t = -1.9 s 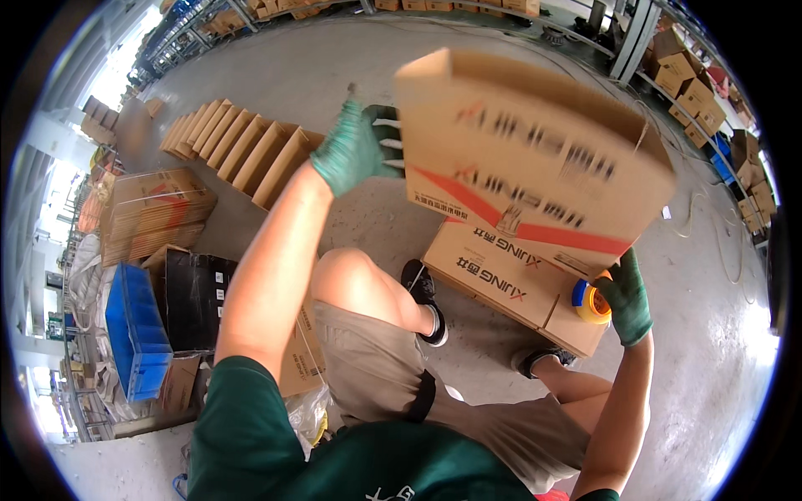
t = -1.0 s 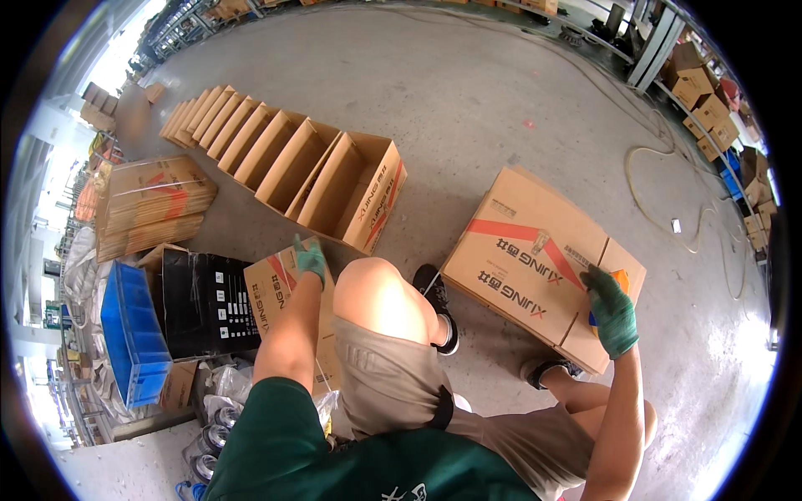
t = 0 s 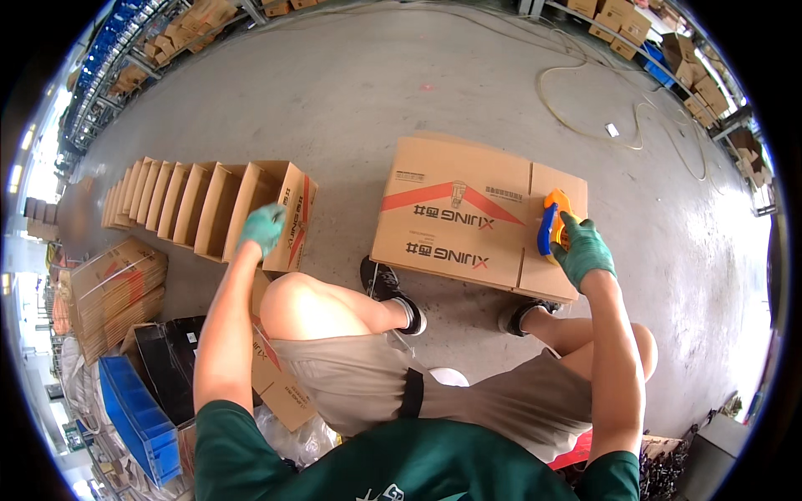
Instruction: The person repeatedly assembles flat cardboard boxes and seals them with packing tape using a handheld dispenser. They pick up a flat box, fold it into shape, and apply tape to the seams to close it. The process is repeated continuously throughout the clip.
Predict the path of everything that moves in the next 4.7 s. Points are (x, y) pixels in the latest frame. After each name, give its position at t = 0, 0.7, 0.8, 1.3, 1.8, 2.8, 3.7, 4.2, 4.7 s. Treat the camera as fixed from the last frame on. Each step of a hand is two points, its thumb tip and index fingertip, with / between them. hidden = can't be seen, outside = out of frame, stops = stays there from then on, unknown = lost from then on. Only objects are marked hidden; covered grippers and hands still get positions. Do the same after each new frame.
brown XIJING cardboard box: (476, 215) (471, 212) (473, 212) (436, 149) (434, 163) (457, 165) (458, 184) (465, 187) (465, 186)
blue and orange tape dispenser: (554, 223) (560, 222) (563, 223) (576, 236) (577, 258) (577, 258) (577, 258) (577, 258) (600, 181)
left hand: (283, 219)/(284, 210) (382, 197)/(379, 196) (382, 190)/(380, 186) (299, 153)/(300, 129) (299, 174)/(300, 152) (366, 158)/(349, 134) (360, 144)/(368, 121) (366, 148)/(371, 125) (367, 149)/(372, 127)
right hand: (559, 247)/(563, 212) (532, 250)/(533, 225) (528, 245)/(532, 230) (549, 231)/(556, 223) (555, 173)/(556, 124) (564, 140)/(562, 127) (547, 184)/(540, 159) (578, 193)/(575, 177) (602, 190)/(597, 173)

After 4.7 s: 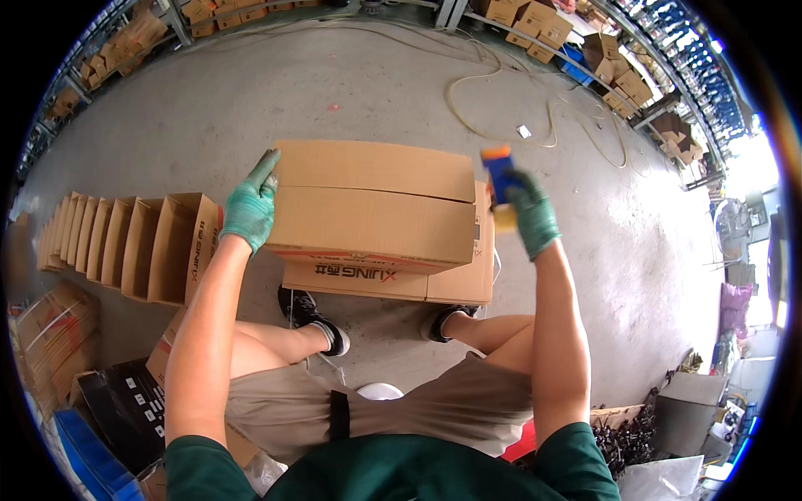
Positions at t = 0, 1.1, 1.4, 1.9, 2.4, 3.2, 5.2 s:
brown XIJING cardboard box: (372, 204) (354, 205) (354, 205) (354, 205) (363, 207) (396, 199) (214, 196)
blue and orange tape dispenser: (501, 185) (434, 182) (425, 181) (419, 183) (423, 181) (516, 219) (455, 262)
left hand: (276, 175)/(281, 153) (373, 172)/(393, 191) (347, 166)/(357, 176) (249, 186)/(259, 189) (307, 171)/(313, 142) (370, 199)/(378, 163) (171, 265)/(180, 261)
right hand: (512, 193)/(506, 177) (478, 158)/(476, 173) (467, 169)/(463, 174) (448, 172)/(456, 180) (446, 171)/(452, 177) (515, 223)/(509, 205) (409, 187)/(394, 140)

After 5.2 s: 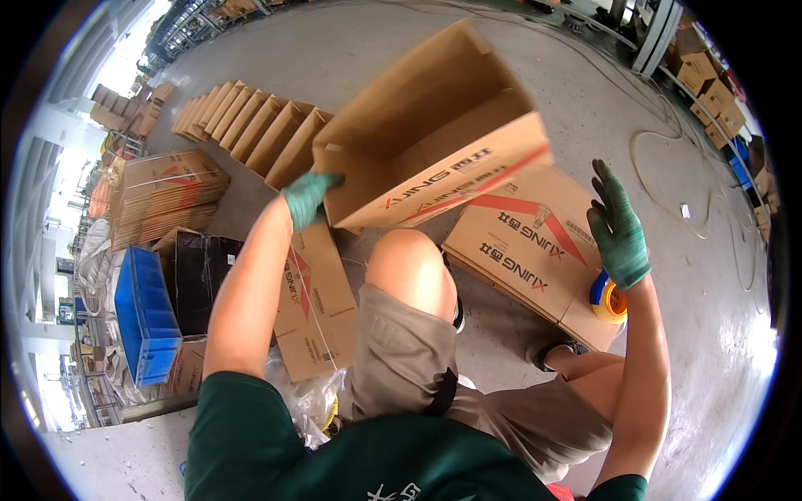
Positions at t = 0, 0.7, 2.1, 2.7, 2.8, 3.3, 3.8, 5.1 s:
brown XIJING cardboard box: (429, 135) (390, 193) (354, 158) stops
brown XIJING cardboard box: (533, 248) (533, 248) (551, 238) (563, 209) (560, 179) (599, 190) (597, 166) (570, 206)
blue and orange tape dispenser: (609, 298) (605, 278) (613, 273) (632, 271) (635, 283) (619, 311) stops
left hand: (343, 177)/(350, 178) (399, 247)/(385, 227) (472, 199)/(473, 190) (450, 151)/(454, 141) (433, 133)/(440, 119) (430, 145)/(441, 129) (452, 164)/(455, 141) (488, 140)/(491, 117)
right hand: (600, 214)/(604, 167) (585, 266)/(578, 244) (597, 290)/(605, 285) (600, 278)/(606, 274) (602, 291)/(610, 281) (645, 220)/(667, 180) (655, 239)/(653, 218) (625, 236)/(624, 213)

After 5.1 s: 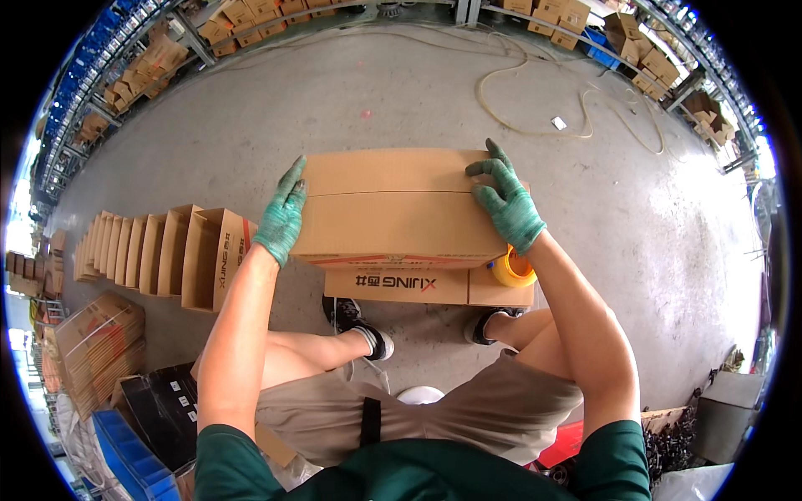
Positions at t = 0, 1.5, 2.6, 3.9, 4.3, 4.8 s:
brown XIJING cardboard box: (395, 207) (394, 211) (380, 213) (412, 205) stops
blue and orange tape dispenser: (513, 267) (458, 176) (445, 179) (587, 196) (532, 203) (541, 223)
left hand: (307, 183)/(304, 158) (310, 188)/(311, 163) (259, 193)/(272, 192) (337, 189)/(333, 165) (451, 217)/(464, 185) (512, 225)/(513, 213)
right hand: (481, 193)/(470, 173) (473, 153)/(462, 154) (453, 171)/(465, 173) (590, 191)/(597, 183) (540, 212)/(532, 193) (541, 245)/(532, 213)

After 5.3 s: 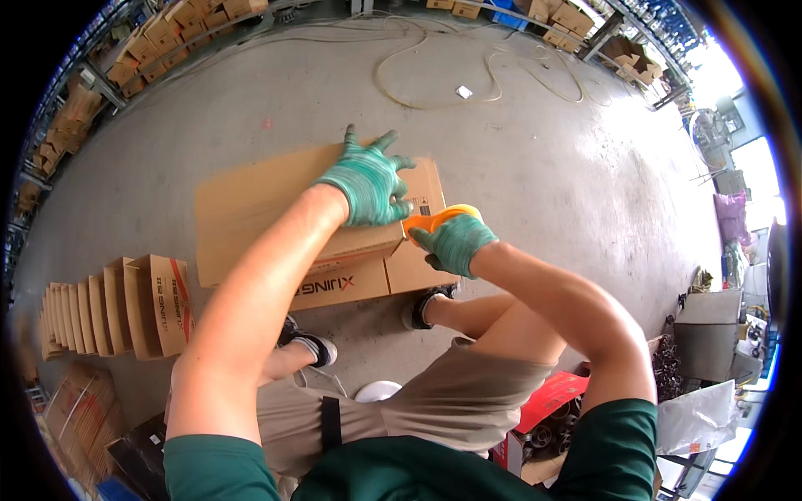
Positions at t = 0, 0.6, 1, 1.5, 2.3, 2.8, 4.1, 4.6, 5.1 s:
brown XIJING cardboard box: (298, 213) (298, 219) (255, 221) (158, 243) (185, 306) (181, 297) (167, 306) stops
brown XIJING cardboard box: (370, 273) (370, 273) (370, 273) (370, 273) (370, 273) (370, 273) (264, 198) (257, 221) (280, 210)
blue and orange tape dispenser: (441, 224) (418, 226) (418, 226) (418, 226) (416, 206) (414, 218) (428, 220) (402, 258) (402, 258)
left hand: (405, 205)/(383, 204) (240, 210)/(210, 179) (156, 204)/(180, 204) (125, 309)/(147, 306) (222, 354)/(202, 345) (200, 329)/(194, 316) (167, 253)/(161, 225) (171, 271)/(165, 250) (227, 285)/(220, 254)
right hand: (430, 249)/(418, 229) (404, 183)/(401, 188) (386, 196)/(380, 165) (324, 203)/(270, 159) (358, 254)/(339, 247) (396, 225)/(390, 201) (406, 245)/(407, 229) (370, 178)/(347, 133) (360, 203)/(325, 187)

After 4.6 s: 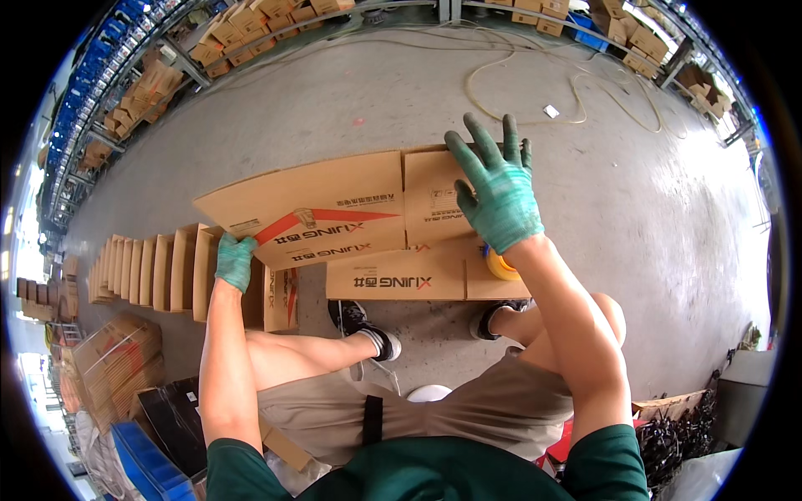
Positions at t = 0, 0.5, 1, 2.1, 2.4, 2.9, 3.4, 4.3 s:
brown XIJING cardboard box: (357, 207) (379, 200) (390, 201) (399, 221) (403, 220) (395, 223) (370, 227) (370, 227)
blue and orange tape dispenser: (500, 262) (500, 262) (500, 262) (515, 226) (513, 192) (397, 199) (412, 201) (374, 209)
left hand: (253, 241)/(251, 221) (312, 263)/(309, 234) (316, 218)/(300, 191) (308, 205)/(311, 179) (310, 206)/(312, 180) (309, 209)/(310, 182) (374, 196)/(406, 218) (297, 215)/(306, 214)
right hand: (470, 183)/(454, 137) (458, 205)/(427, 185) (495, 143)/(493, 133) (499, 247)/(499, 235) (512, 194)/(510, 180) (447, 171)/(446, 169) (461, 176)/(475, 185) (421, 203)/(443, 193)

